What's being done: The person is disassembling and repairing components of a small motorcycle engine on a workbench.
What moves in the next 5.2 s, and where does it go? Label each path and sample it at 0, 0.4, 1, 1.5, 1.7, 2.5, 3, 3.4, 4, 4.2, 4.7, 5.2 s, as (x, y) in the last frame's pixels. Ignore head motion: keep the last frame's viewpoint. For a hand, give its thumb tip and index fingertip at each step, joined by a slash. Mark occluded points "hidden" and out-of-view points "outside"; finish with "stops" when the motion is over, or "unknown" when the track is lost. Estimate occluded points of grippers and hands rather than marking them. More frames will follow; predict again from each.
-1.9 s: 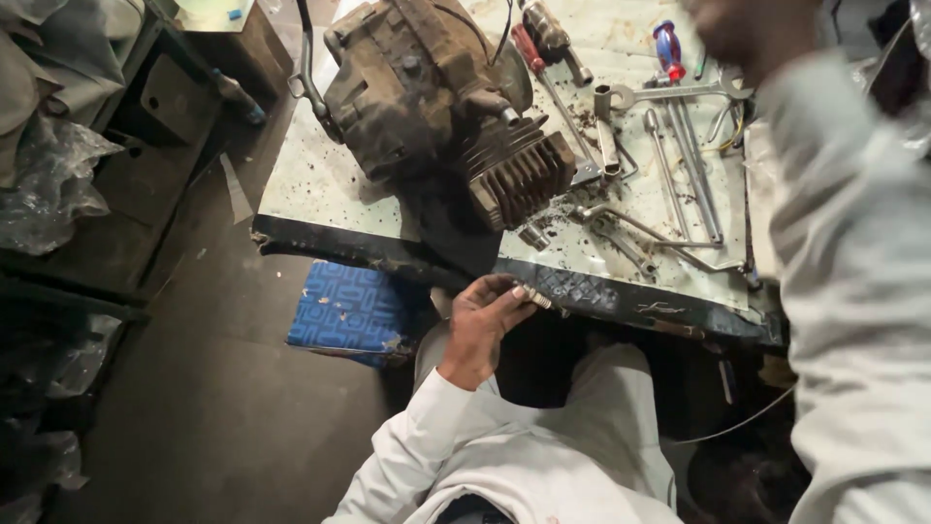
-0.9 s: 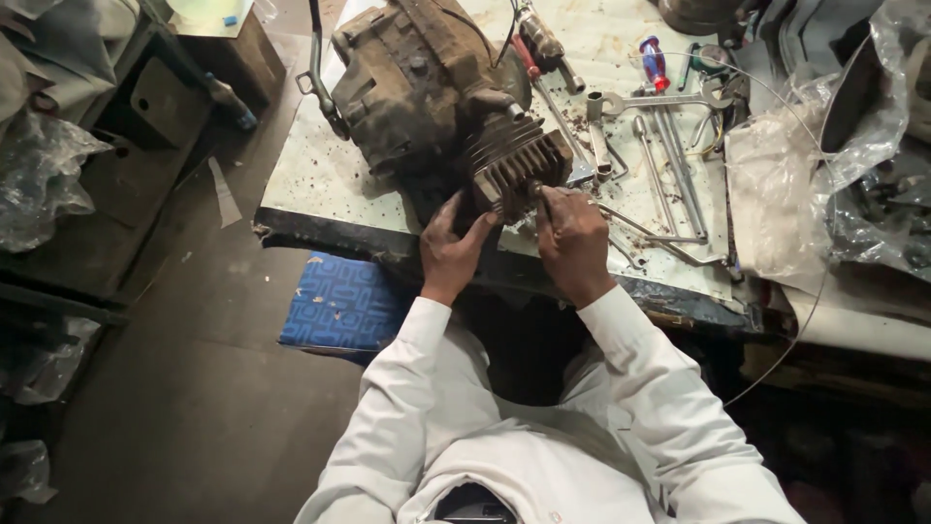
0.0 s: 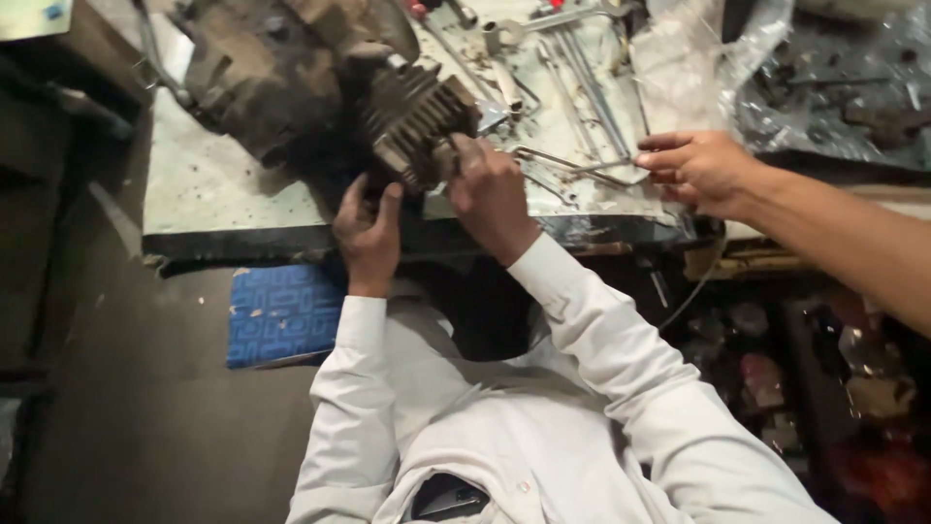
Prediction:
T-handle socket wrench: (569, 105) (569, 105) (569, 105) (569, 105) (569, 105) (569, 105) (569, 105) (569, 105) (569, 105) (569, 105) (593, 130) (533, 231)
left hand: (399, 187)/(378, 171) (403, 190)/(384, 178) (398, 191)/(373, 179) (431, 177)/(351, 128) (434, 164)/(336, 118) (434, 170)/(345, 117) (430, 168)/(341, 117) (429, 171)/(338, 119) (425, 169)/(336, 116) (403, 164)/(334, 124) (468, 211)/(472, 199) (502, 198)/(502, 191)
right hand: (450, 160)/(460, 150) (450, 159)/(455, 146) (446, 159)/(458, 156) (544, 149)/(545, 152) (568, 166)/(567, 159) (458, 158)/(457, 158) (459, 155)/(457, 161) (467, 164)/(461, 158) (537, 155)/(542, 146) (607, 157)/(618, 154) (601, 183)/(609, 180) (558, 290)/(560, 260)

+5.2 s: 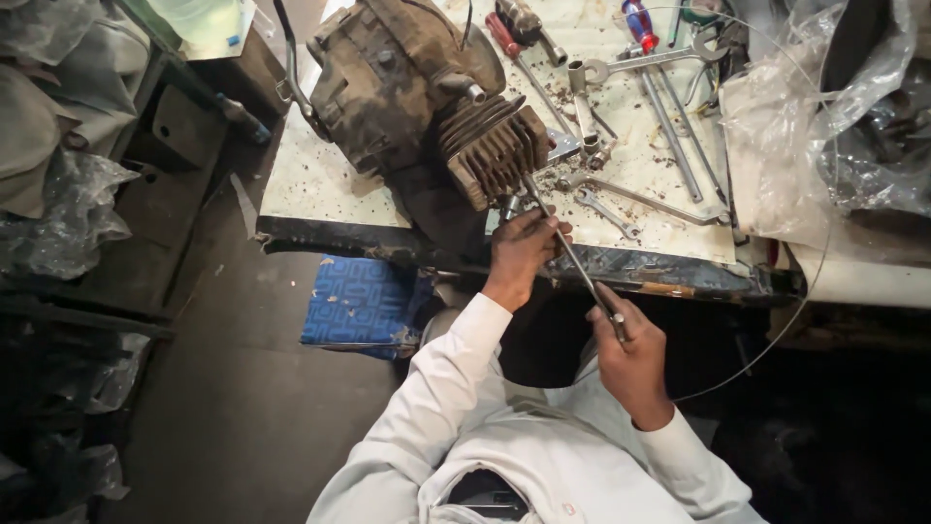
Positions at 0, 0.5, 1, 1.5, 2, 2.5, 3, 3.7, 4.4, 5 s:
right hand: (594, 316)/(600, 286) (610, 324)/(600, 284) (633, 307)/(638, 287) (620, 311)/(612, 320) (620, 312)/(616, 319) (616, 319)/(617, 319) (618, 324)/(626, 311) (616, 316)/(617, 319) (625, 313)/(627, 312) (623, 313)/(620, 324)

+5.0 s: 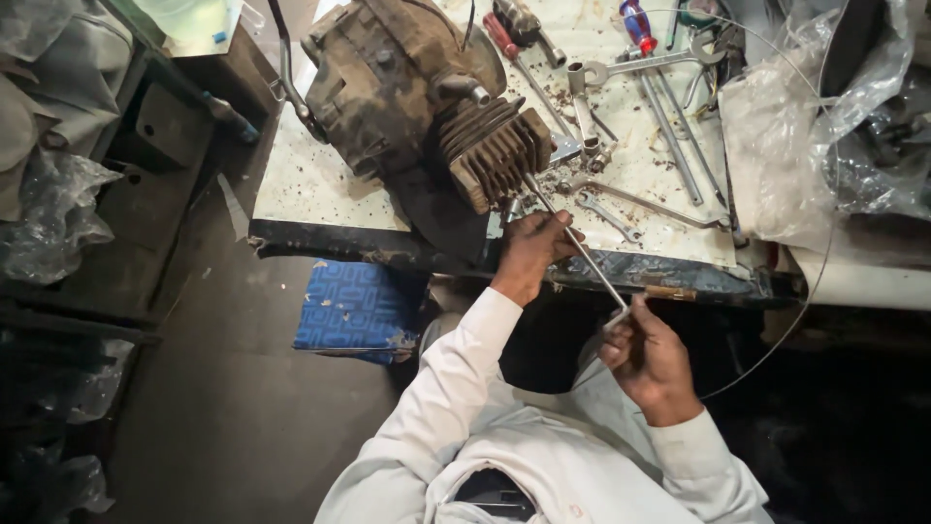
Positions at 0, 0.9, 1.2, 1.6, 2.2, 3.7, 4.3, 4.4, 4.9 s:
T-handle socket wrench: (577, 243) (579, 247) (574, 243) (574, 244) (573, 244) (573, 239) (575, 243) (579, 243) (677, 182)
left hand: (564, 216)/(567, 222) (564, 217)/(568, 224) (563, 213)/(567, 221) (561, 214)/(566, 221) (560, 214)/(566, 223) (560, 210)/(566, 219) (561, 211)/(566, 222) (565, 211)/(571, 224) (443, 200)/(422, 183)
right hand: (626, 312)/(622, 323) (621, 320)/(632, 311) (634, 302)/(621, 313) (628, 309)/(629, 317) (635, 303)/(621, 319) (618, 312)/(619, 314) (632, 291)/(611, 313) (638, 290)/(620, 314) (713, 216)/(718, 246)

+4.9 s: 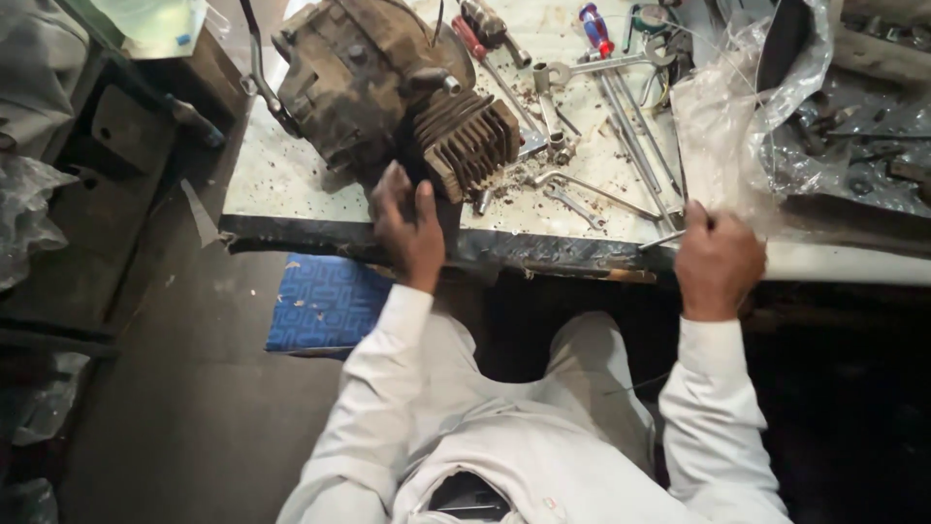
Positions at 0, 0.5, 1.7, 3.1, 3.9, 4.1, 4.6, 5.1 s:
left hand: (424, 187)/(404, 171) (448, 182)/(413, 159) stops
right hand: (676, 202)/(681, 231) (583, 156)/(583, 150) (490, 170)/(497, 163) (480, 162)/(505, 181) (486, 168)/(495, 171) (481, 160)/(502, 179) stops

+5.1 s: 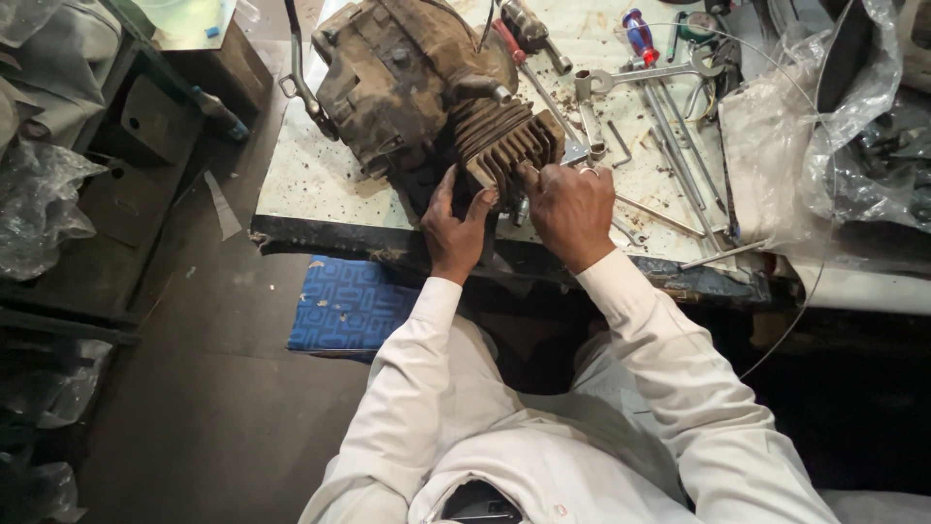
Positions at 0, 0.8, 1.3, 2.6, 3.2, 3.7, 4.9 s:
double-ended spark plug wrench: (589, 112) (589, 112) (589, 112) (589, 112) (589, 112) (589, 112) (610, 114)
right hand: (525, 171)/(548, 193) (532, 179)/(543, 184) (530, 177)/(537, 179) (523, 172)/(544, 190) (526, 174)/(545, 187) (527, 176)/(544, 186) (615, 113)/(630, 114)

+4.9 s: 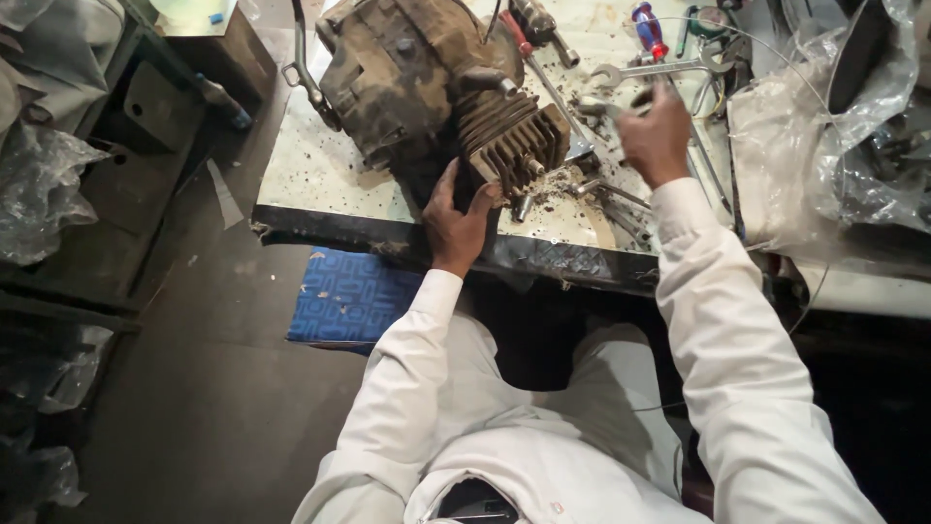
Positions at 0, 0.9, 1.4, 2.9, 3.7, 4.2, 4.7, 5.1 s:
double-ended spark plug wrench: (614, 111) (605, 141) (500, 165) (501, 123) (528, 107) (522, 110) (586, 137) (609, 152)
left hand: (497, 187)/(456, 160) (498, 186)/(458, 159) (498, 185)/(460, 158) (550, 160)/(523, 101) (550, 174)/(521, 111) (545, 165)/(518, 108) (556, 204)/(519, 107) (554, 206)/(523, 106)
right hand: (619, 110)/(634, 112) (587, 162)/(587, 156) (514, 177)/(513, 153) (504, 133)/(503, 97) (510, 98)/(525, 85) (515, 115)/(523, 78) (605, 77)/(613, 74) (637, 95)/(644, 95)

